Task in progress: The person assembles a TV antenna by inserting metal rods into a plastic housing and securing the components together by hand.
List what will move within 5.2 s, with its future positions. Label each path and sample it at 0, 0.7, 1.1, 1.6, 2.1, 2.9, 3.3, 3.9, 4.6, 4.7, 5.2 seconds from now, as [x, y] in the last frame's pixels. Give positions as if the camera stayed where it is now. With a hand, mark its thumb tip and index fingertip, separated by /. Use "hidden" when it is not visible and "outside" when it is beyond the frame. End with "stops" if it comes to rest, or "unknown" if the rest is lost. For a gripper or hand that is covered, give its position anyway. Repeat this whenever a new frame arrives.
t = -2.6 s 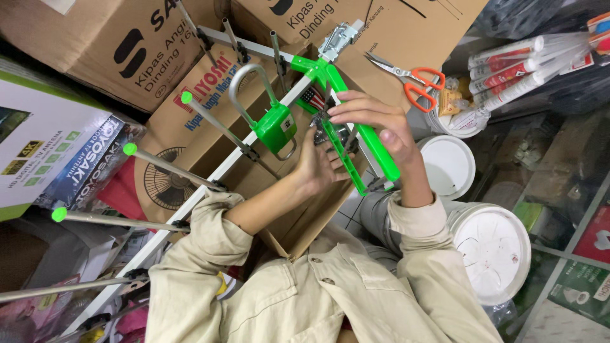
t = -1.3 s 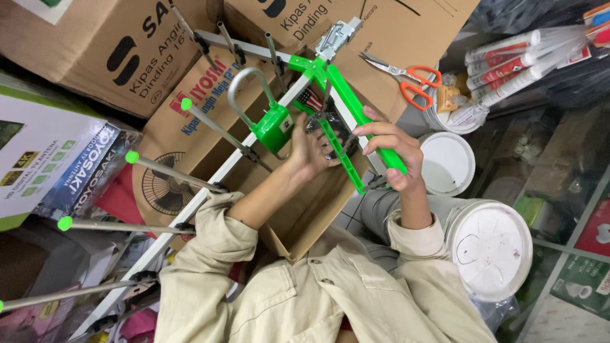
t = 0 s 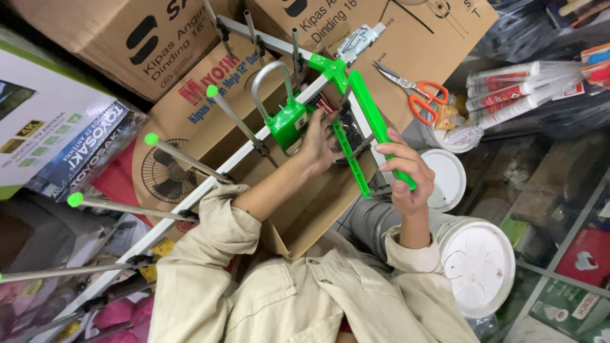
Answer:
silver and green TV antenna: [272, 128] [273, 127] [274, 123] [274, 123] [272, 119] [304, 115] [294, 105] [273, 121] [276, 118] [275, 122] [271, 129]
bagged black cable coil: [344, 136] [341, 137] [342, 136] [330, 137] stops
left hand: [320, 109]/[338, 112] [324, 116]/[338, 118] [323, 115]/[337, 117] [270, 121]/[244, 87] [254, 118]/[239, 94] [290, 136]/[285, 125] [312, 165]/[320, 158] [285, 174]/[305, 154] [334, 226]/[349, 205] [332, 225]/[349, 205] [345, 241]/[338, 211]
right hand: [403, 184]/[386, 163] [398, 170]/[387, 152] [423, 184]/[401, 140] [394, 101]/[380, 83] [341, 85]/[321, 82] [403, 70]/[383, 46] [376, 67]/[372, 25] [329, 83]/[331, 46] [330, 86]/[338, 55] [332, 86]/[338, 56] [328, 90]/[331, 57]

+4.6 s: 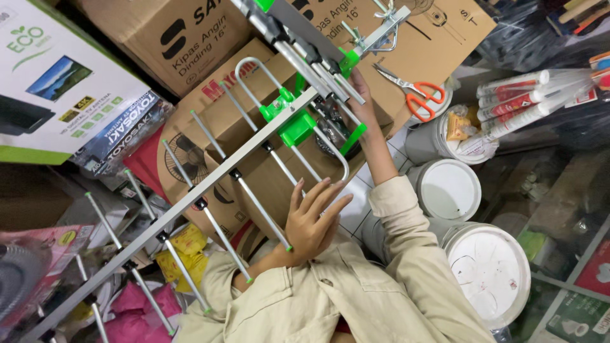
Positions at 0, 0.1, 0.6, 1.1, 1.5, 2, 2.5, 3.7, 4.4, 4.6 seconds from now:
silver and green TV antenna: [286, 116] [285, 120] [280, 124] [286, 134] [287, 150] [297, 149] [297, 145] [294, 153] stops
left hand: [335, 217]/[350, 195] [333, 216]/[350, 195] [345, 232]/[339, 199] [327, 230]/[324, 188] [320, 144]/[315, 95] [354, 146]/[365, 112] [344, 142]/[353, 112] [341, 123]/[355, 110] [341, 119]/[361, 100] [344, 116]/[363, 98]
right hand: [339, 90]/[347, 62] [340, 90]/[348, 63] [336, 91]/[341, 62] [348, 90]/[344, 70] [348, 100]/[341, 82] [359, 113]/[356, 95] [350, 131]/[355, 104] [353, 154]/[370, 165] [361, 152]/[373, 165] [365, 150]/[374, 161]

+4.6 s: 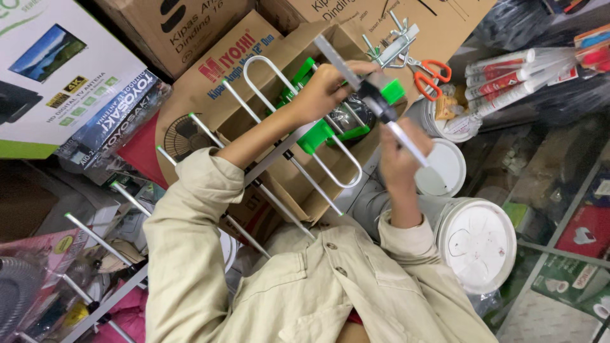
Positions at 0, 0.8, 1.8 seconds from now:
left hand: [354, 88]/[377, 67] [347, 94]/[353, 33] [334, 65]/[366, 48]
right hand: [381, 121]/[388, 135] [406, 163]/[415, 161] [388, 162]/[409, 145]

